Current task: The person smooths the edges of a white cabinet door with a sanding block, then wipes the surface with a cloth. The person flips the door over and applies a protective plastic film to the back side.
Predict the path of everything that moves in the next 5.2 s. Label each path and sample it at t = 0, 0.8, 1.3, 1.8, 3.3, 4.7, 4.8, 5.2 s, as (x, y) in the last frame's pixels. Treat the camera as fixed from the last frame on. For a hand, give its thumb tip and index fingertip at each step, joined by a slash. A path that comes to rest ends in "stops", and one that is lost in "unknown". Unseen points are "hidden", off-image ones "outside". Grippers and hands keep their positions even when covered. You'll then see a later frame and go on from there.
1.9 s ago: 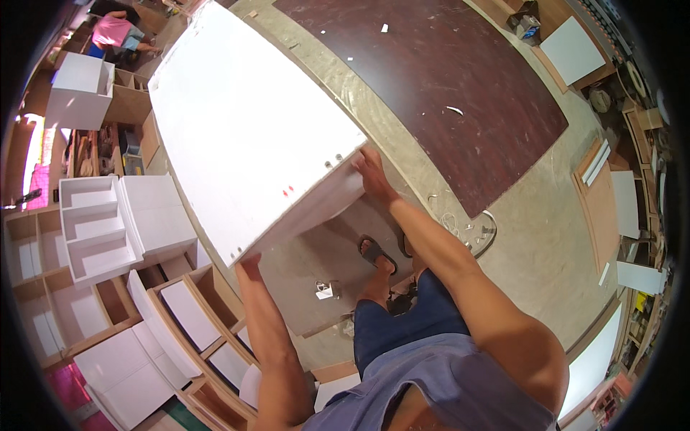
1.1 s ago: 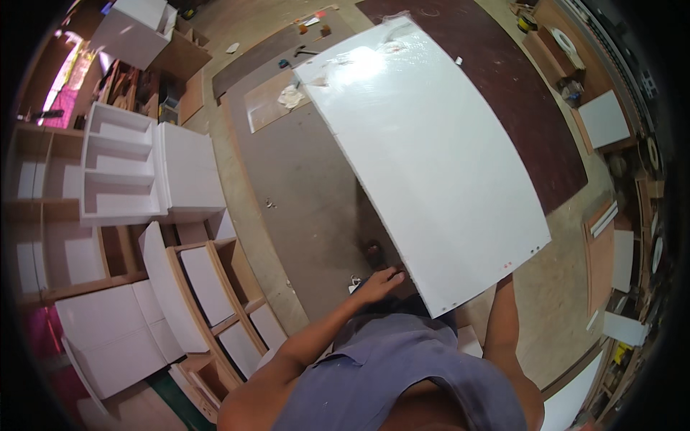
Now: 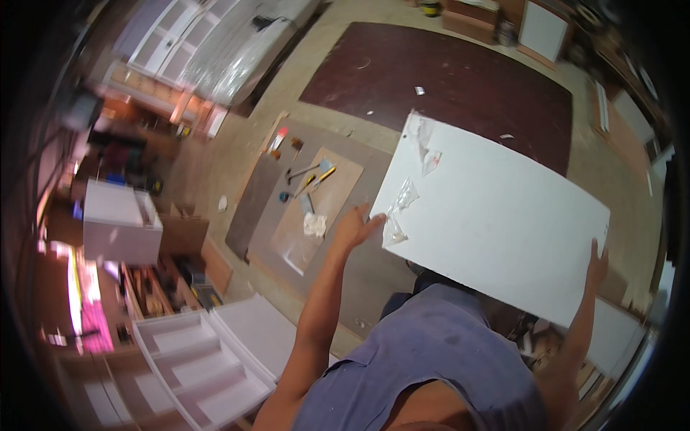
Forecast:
white cabinet: (496, 215) (496, 215) (501, 220) (492, 241) (551, 281) (526, 244) (515, 244) (482, 227)
left hand: (380, 217)/(367, 209) (388, 140)/(396, 137) (423, 126)/(424, 131) (426, 150)/(436, 150) (568, 202)/(557, 210) (510, 156)/(502, 152) (500, 155)/(490, 146) (599, 166)/(598, 153)
right hand: (595, 242)/(606, 246) (397, 261)/(411, 265) (380, 240)/(390, 246) (384, 266)/(384, 267) (520, 323)/(503, 329) (447, 252)/(438, 277) (429, 246)/(421, 270) (386, 220)/(393, 244)

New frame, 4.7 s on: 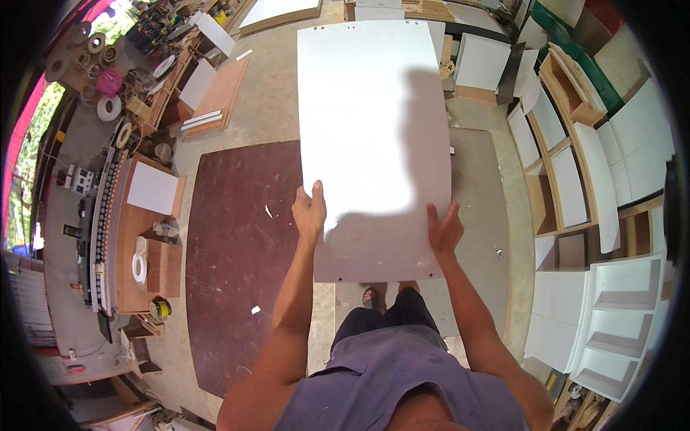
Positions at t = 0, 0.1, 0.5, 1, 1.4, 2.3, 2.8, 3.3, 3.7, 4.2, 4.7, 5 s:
white cabinet: (373, 145) (379, 154) (385, 194) (390, 236) (400, 265) (374, 320) (372, 316) (373, 291) (378, 269) (372, 261) (386, 222) (384, 213)
left hand: (321, 181)/(314, 194) (322, 193)/(313, 208) (300, 82)/(282, 89) (272, 155)/(263, 171) (253, 284)/(247, 271) (304, 390)/(314, 386) (308, 386)/(315, 383) (345, 402)/(356, 392) (343, 396)/(356, 405) (357, 366)/(354, 384) (425, 204)/(411, 220) (402, 160)/(411, 162)
right hand: (430, 206)/(451, 202) (433, 225)/(453, 221) (427, 279)/(443, 262) (485, 133)/(453, 120) (485, 251)/(449, 252) (428, 324)/(409, 326) (420, 332)/(401, 335) (440, 237)/(442, 233) (411, 178)/(415, 162) (405, 183)/(403, 167) (419, 166)/(415, 166) (446, 103)/(438, 99)

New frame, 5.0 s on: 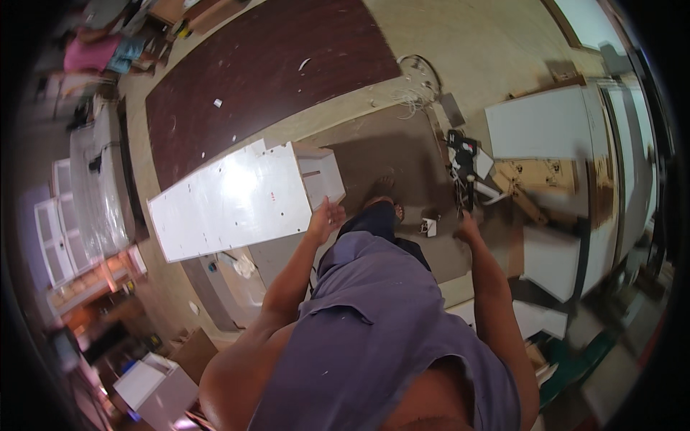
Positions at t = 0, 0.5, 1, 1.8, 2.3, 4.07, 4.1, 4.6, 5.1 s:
white cabinet: (246, 199) (257, 208) (254, 216) (302, 193) (311, 186) (299, 172) stops
left hand: (328, 196)/(341, 203) (291, 207)/(294, 194) (300, 211)/(301, 203) (394, 174)/(390, 165) (403, 171)/(404, 162) (340, 288)/(347, 293) (331, 286)/(337, 292) (220, 246)/(219, 247) (213, 236)/(209, 237)
right hand: (455, 232)/(462, 219) (527, 192)/(527, 193) (549, 82)/(550, 85) (498, 25)/(499, 27) (411, 56)/(411, 59) (411, 115)/(414, 113) (411, 116)/(413, 114) (337, 113)/(343, 108) (196, 181)/(191, 177)

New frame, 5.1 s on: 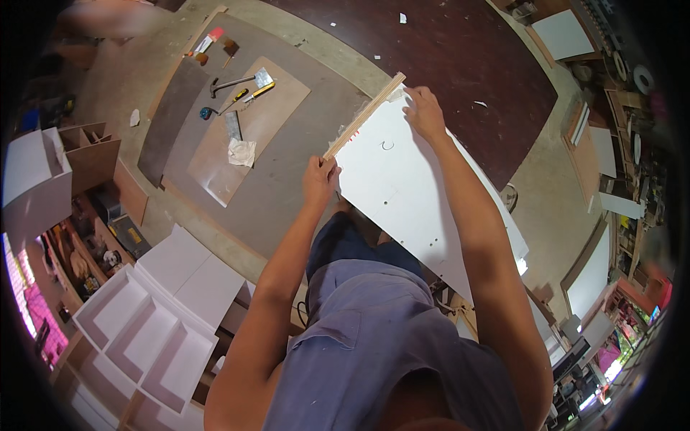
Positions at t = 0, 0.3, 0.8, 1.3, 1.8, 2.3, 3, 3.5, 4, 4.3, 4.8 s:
clear protective plastic film: (401, 108) (392, 107) (391, 111) (400, 137) (391, 136) (378, 158) (375, 167) (389, 157) stops
left hand: (339, 170)/(333, 164) (339, 170)/(334, 164) (369, 122)/(369, 113) (386, 141)/(386, 137) (383, 154)/(378, 152) (347, 154)/(354, 142) (350, 184)/(348, 181) (325, 174)/(324, 174) (333, 176)/(328, 173) (325, 173)/(321, 172) (329, 169)/(326, 168)
right hand: (405, 111)/(405, 98) (395, 102)/(394, 97) (398, 111)/(400, 109) (410, 142)/(409, 138) (383, 148)/(377, 131) (378, 160)/(377, 156) (358, 162)/(367, 155) (357, 180)/(356, 170) (347, 174)/(344, 166) (345, 165)/(342, 159) (339, 164)/(333, 159)

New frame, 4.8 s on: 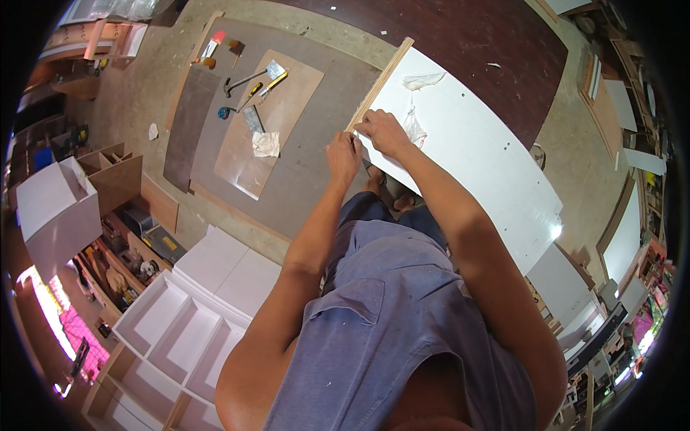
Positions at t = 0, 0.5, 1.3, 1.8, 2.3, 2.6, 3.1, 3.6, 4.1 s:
clear protective plastic film: (413, 126) (411, 123) (416, 137) (422, 143) (432, 156) (443, 200) (456, 220) (457, 206) (460, 202)
left hand: (357, 140)/(353, 140) (362, 144)/(358, 142) (397, 192)/(395, 186) (344, 146)/(348, 143) (333, 184)/(333, 182) (411, 189)/(416, 184) (412, 194)/(416, 190) (397, 187)/(391, 180) (343, 149)/(344, 142)
right hand: (365, 133)/(358, 129) (366, 137)/(365, 136) (416, 194)/(413, 188) (465, 210)/(465, 211) (483, 230)/(481, 229) (473, 234)/(472, 236) (489, 244)/(488, 245) (500, 216)/(498, 216) (498, 218)/(499, 216)

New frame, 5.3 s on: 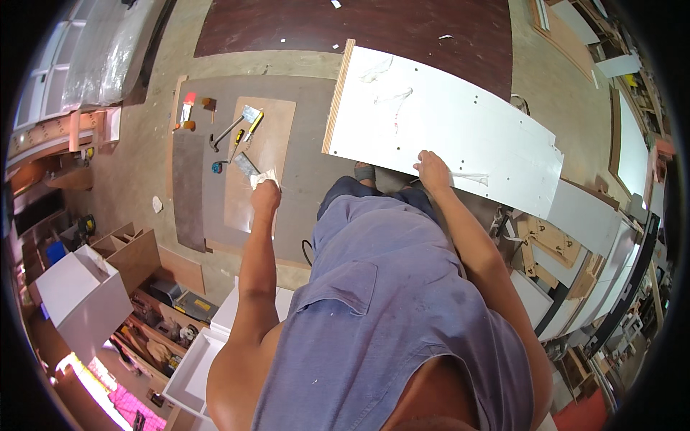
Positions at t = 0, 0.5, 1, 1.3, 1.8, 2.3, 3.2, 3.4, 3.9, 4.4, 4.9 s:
clear protective plastic film: (437, 167) (411, 141) (398, 122) (401, 121) (410, 110) (427, 111) (439, 123) (452, 129) (488, 149) (500, 161) (511, 161)
left hand: (273, 187)/(273, 185) (369, 123)/(362, 121) (379, 117)/(379, 124) (412, 128)/(409, 129) (369, 73)/(366, 64) (403, 94)/(405, 91) (417, 156)/(416, 120) (427, 152)/(431, 124) (478, 181)/(483, 158) (478, 203)/(475, 159) (444, 150)/(450, 136)
right hand: (415, 166)/(421, 158) (425, 166)/(426, 164) (403, 124)/(410, 128) (393, 109)/(405, 114) (427, 127)/(428, 135) (434, 125)/(433, 135) (434, 138)/(432, 148) (447, 145)/(444, 155) (502, 175)/(496, 184) (527, 198)/(524, 207) (520, 184)/(516, 196)

